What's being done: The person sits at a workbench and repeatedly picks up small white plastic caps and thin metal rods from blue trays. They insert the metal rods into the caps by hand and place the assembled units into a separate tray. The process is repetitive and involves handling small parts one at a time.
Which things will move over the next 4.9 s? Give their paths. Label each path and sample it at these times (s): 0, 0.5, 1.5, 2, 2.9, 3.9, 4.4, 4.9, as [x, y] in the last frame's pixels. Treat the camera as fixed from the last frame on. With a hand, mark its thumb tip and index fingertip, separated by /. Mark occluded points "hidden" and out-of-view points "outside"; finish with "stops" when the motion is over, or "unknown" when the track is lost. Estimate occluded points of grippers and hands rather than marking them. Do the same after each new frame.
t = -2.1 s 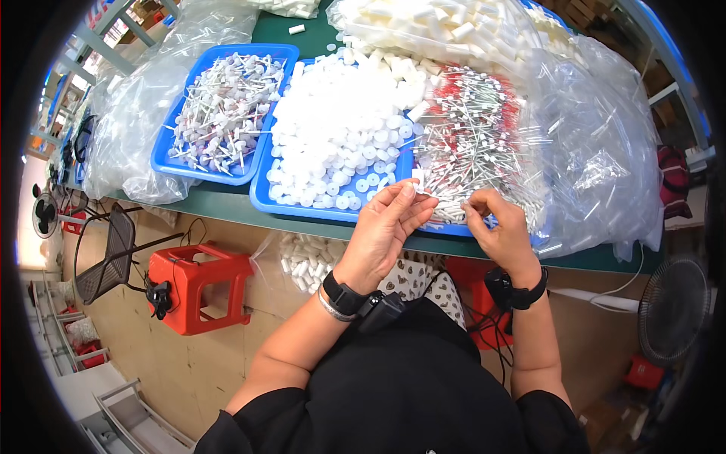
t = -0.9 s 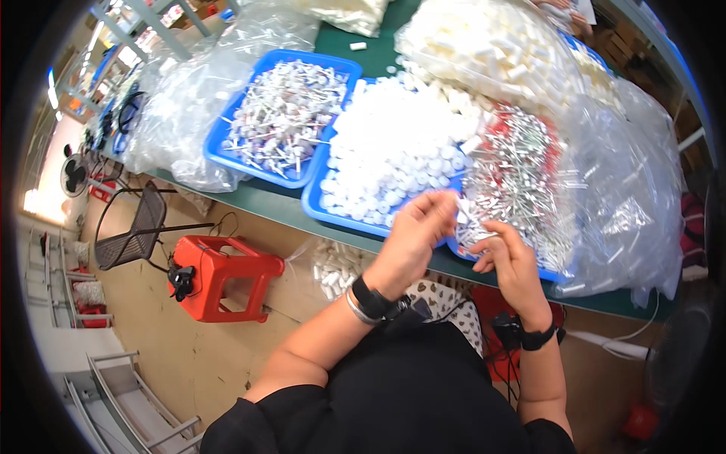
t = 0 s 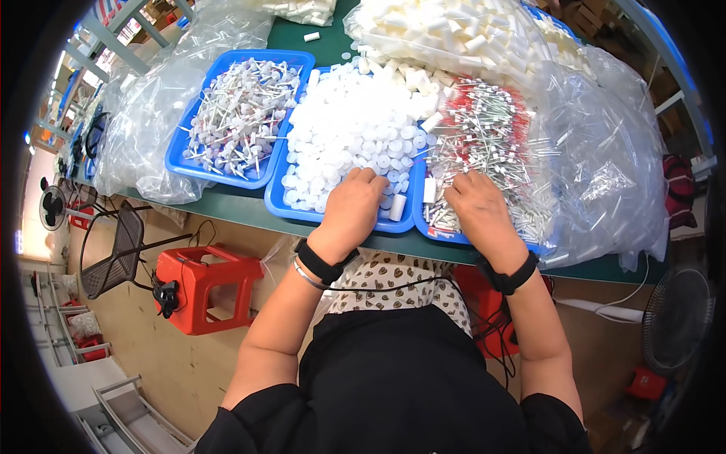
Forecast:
white plastic cap: hidden hidden [430, 203] [433, 214] [439, 232] [441, 233] [441, 236] [438, 228]
thin metal rod: hidden [511, 183] [492, 202] [502, 221] [493, 218] [491, 227] [484, 234] [463, 234]
left hand: [379, 198]/[385, 188] [380, 188]/[386, 177] [422, 196]/[431, 192] [411, 283]/[416, 269] [426, 218]/[446, 224] [432, 222]/[446, 221] [435, 227]/[448, 224] [428, 219]/[444, 218]
right hand: [461, 202]/[457, 199] [511, 186]/[508, 177] [499, 200]/[492, 195] [511, 218]/[505, 217] [503, 217]/[497, 215] [486, 228]/[487, 221] [479, 232]/[484, 224] [478, 244]/[476, 238]

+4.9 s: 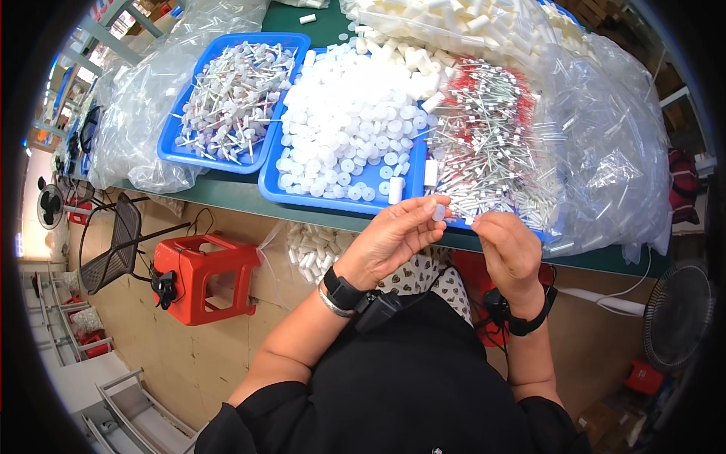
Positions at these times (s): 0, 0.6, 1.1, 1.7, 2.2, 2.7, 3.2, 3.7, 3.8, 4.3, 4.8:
white plastic cap: [439, 212] [439, 211] [450, 217] [423, 194] [415, 188] [414, 184] [432, 189] hidden hidden hidden hidden
thin metal rod: [466, 219] [468, 218] [462, 223] [436, 204] [430, 195] [436, 191] [444, 196] hidden hidden hidden hidden
white plastic cap: hidden hidden hidden hidden hidden hidden hidden hidden hidden [386, 173] [427, 187]
left hand: [429, 203]/[446, 202] [432, 205]/[445, 200] [442, 217]/[456, 212] [412, 192]/[428, 192] [404, 184]/[419, 181] [403, 180]/[416, 176] [420, 188]/[427, 178] [362, 157]/[364, 148] [383, 191]/[386, 175] [391, 179]/[390, 167] [416, 183]/[433, 179]
right hand: [481, 230]/[480, 224] [482, 224]/[486, 218] [466, 232]/[470, 230] [474, 203]/[470, 198] [461, 196]/[463, 193] [464, 203]/[466, 198] [452, 199]/[445, 193] [463, 189]/[461, 181] [462, 191]/[459, 184] [466, 182]/[462, 176] [469, 192]/[474, 190]

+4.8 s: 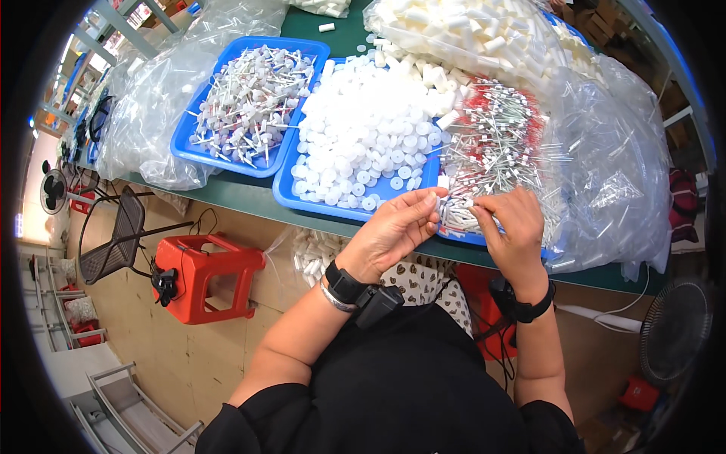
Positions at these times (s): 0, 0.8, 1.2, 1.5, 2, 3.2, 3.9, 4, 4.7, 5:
white plastic cap: [439, 202] [451, 210] [454, 215] [453, 215] [424, 190] [439, 200] hidden hidden hidden hidden
thin metal rod: [466, 205] [462, 214] [461, 214] [459, 217] [437, 204] [454, 208] hidden hidden hidden hidden
left hand: [429, 197]/[445, 195] [441, 204]/[450, 199] [443, 211]/[457, 208] [444, 213]/[457, 212] [414, 187]/[428, 184] [429, 197]/[440, 188] [272, 85]/[287, 82] [346, 120]/[351, 114] [381, 205]/[380, 202] [398, 186]/[397, 179]
right hand: [479, 209]/[484, 206] [474, 221]/[476, 215] [464, 219]/[468, 221] [464, 221]/[466, 221] [475, 219]/[474, 217] [466, 212]/[470, 211] [493, 198]/[489, 192] [498, 203]/[496, 196] [491, 217]/[492, 213] [499, 206]/[501, 200]

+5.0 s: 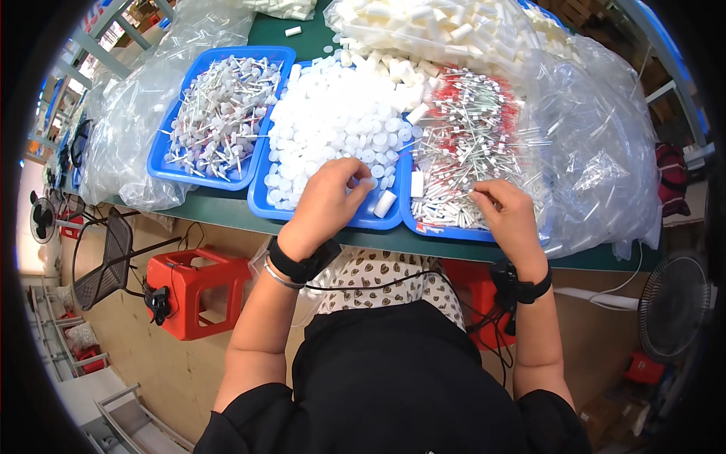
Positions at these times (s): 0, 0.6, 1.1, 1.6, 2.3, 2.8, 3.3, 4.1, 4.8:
white plastic cap: [370, 182] [431, 211] [435, 213] [438, 215] [392, 191] [393, 187] [390, 184] [408, 191] hidden
thin metal rod: hidden [479, 203] [462, 222] [446, 222] [414, 201] [414, 197] [413, 194] [421, 200] hidden
left hand: [371, 186]/[370, 179] [415, 204]/[436, 209] [420, 209]/[438, 208] [428, 218]/[442, 213] [379, 190]/[393, 185] [383, 186]/[396, 181] [379, 184]/[393, 177] [397, 196]/[406, 182] [376, 197]/[384, 181]
right hand: [477, 197]/[480, 191] [466, 209]/[465, 200] [456, 222]/[455, 214] [447, 224]/[445, 223] [445, 207]/[445, 208] [447, 213]/[448, 207] [446, 212]/[449, 205] [437, 199]/[426, 206] [456, 199]/[452, 193]

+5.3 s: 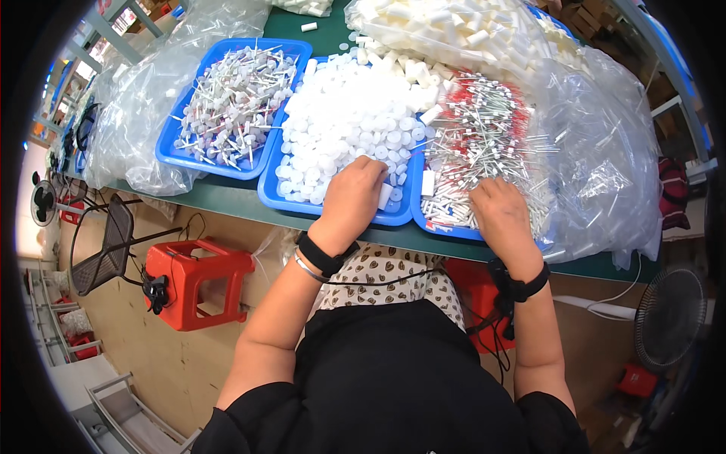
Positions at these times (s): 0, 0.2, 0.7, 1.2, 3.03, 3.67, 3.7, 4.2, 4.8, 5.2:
white plastic cap: hidden [388, 168] [429, 198] [430, 201] [400, 182] [400, 178] [401, 178] [431, 200] hidden hidden
thin metal rod: hidden hidden [460, 212] [462, 207] [421, 195] [420, 188] [420, 189] [441, 206] hidden hidden
left hand: [380, 176]/[383, 170] [387, 169]/[390, 164] [414, 188]/[434, 195] [416, 193]/[436, 198] [389, 179]/[404, 175] [389, 176]/[400, 171] [391, 177]/[401, 172] [424, 204]/[432, 190] [288, 104]/[297, 97] [397, 201]/[399, 187]
right hand: [480, 204]/[477, 200] [479, 199]/[479, 196] [465, 214]/[472, 211] [470, 212]/[476, 211] [440, 205]/[442, 200] [451, 204]/[451, 198] [452, 204]/[452, 198] [447, 211]/[439, 210] [478, 193]/[478, 185] [492, 209]/[493, 202]

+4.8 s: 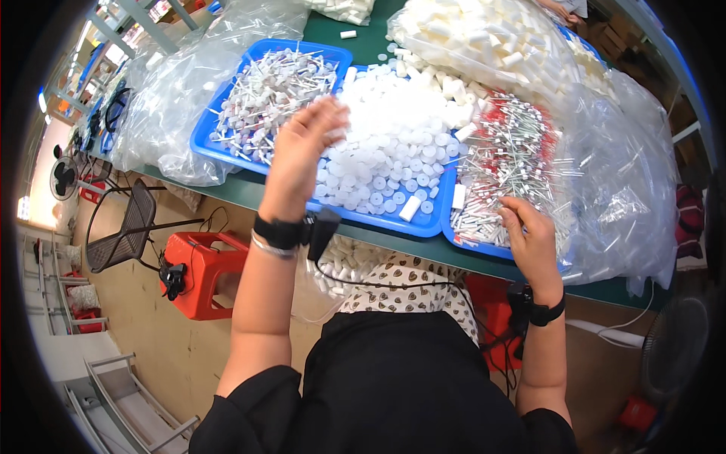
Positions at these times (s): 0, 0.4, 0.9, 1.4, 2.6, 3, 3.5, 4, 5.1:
white plastic cap: hidden hidden [425, 191] [472, 226] [468, 225] [470, 224] [472, 228] [450, 205] [445, 205]
thin metal rod: hidden hidden hidden [512, 217] [481, 230] [479, 227] [476, 236] [461, 216] [467, 214]
left hand: [331, 109]/[339, 103] [427, 213]/[430, 200] [432, 199]/[429, 190] [462, 218]/[478, 217] [461, 220]/[470, 214] [462, 225]/[474, 221] [462, 226]/[477, 232] [440, 203]/[453, 210] [437, 200]/[443, 204]
right hand: [506, 211]/[505, 203] [517, 227]/[518, 220] [501, 220]/[501, 216] [504, 223]/[500, 211] [485, 236]/[481, 233] [482, 232]/[477, 241] [481, 232]/[478, 243] [493, 219]/[488, 221] [488, 228]/[491, 222]

